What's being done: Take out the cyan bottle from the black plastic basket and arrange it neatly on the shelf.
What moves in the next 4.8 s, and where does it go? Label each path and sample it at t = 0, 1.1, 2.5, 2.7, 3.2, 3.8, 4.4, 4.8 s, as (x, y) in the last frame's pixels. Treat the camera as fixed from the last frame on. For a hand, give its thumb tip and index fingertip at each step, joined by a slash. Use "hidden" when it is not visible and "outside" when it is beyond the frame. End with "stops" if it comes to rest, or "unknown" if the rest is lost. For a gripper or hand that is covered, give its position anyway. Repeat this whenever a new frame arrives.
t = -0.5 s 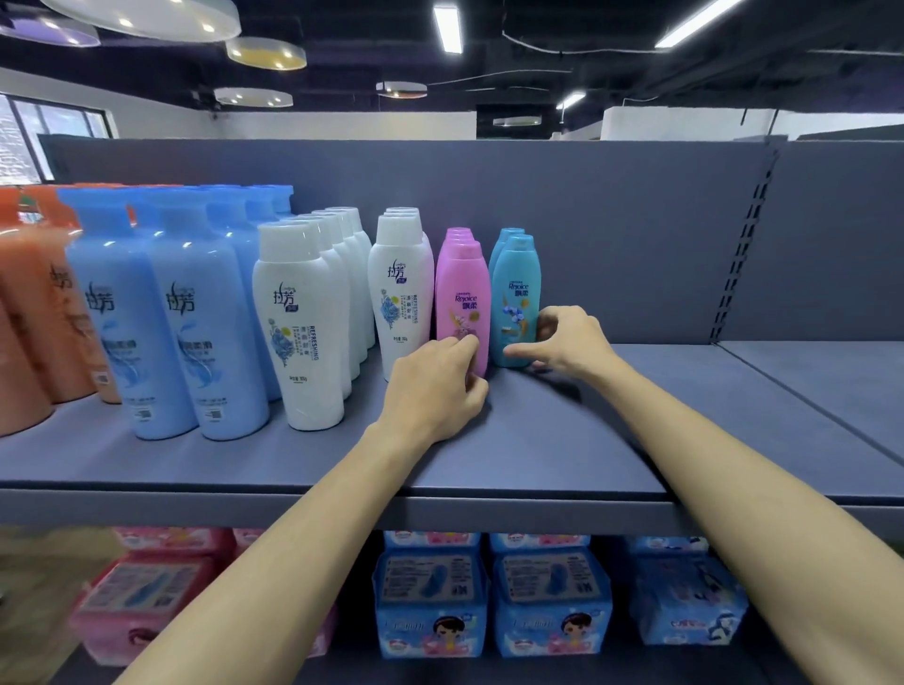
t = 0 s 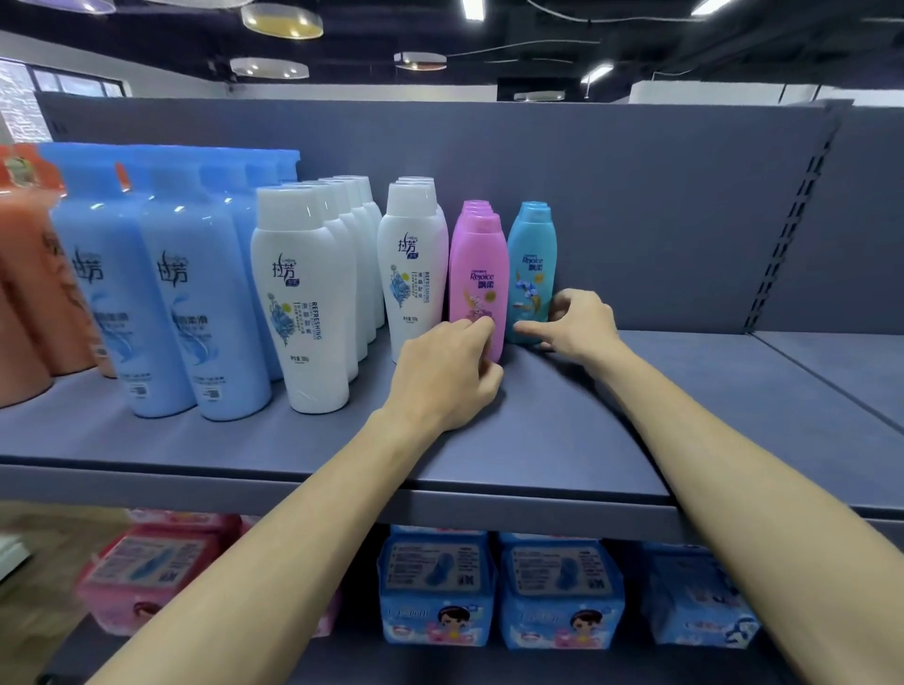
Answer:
cyan shampoo bottle: (531, 278) (527, 254) stops
left hand: (491, 359)/(478, 352) (478, 398)/(476, 390) outside outside outside outside outside outside/(436, 637)
right hand: (512, 330)/(539, 318) (549, 377)/(559, 337) outside outside outside outside outside outside/(482, 607)

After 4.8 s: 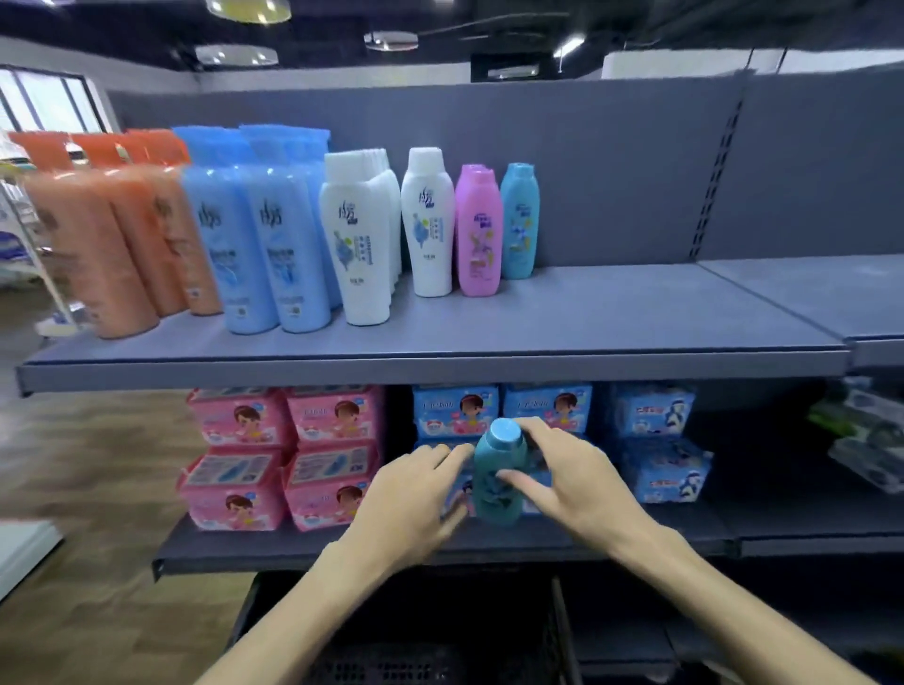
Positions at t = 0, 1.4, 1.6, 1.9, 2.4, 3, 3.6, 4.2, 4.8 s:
cyan shampoo bottle: (499, 473) (535, 256) (536, 249) (531, 237) (523, 230) stops
left hand: (463, 501)/(470, 456) (493, 308)/(504, 277) (503, 298)/(494, 286) (497, 282)/(485, 278) (492, 279)/(480, 277) (491, 279)/(481, 278) (488, 277)/(477, 276) (498, 260)/(463, 249) (494, 260)/(464, 255)
right hand: (497, 475)/(501, 427) (536, 307)/(544, 269) (536, 297)/(544, 264) (533, 282)/(541, 253) (527, 275)/(537, 249) (528, 272)/(541, 250) (528, 259)/(546, 245) (516, 262)/(535, 254) (516, 250)/(538, 242)

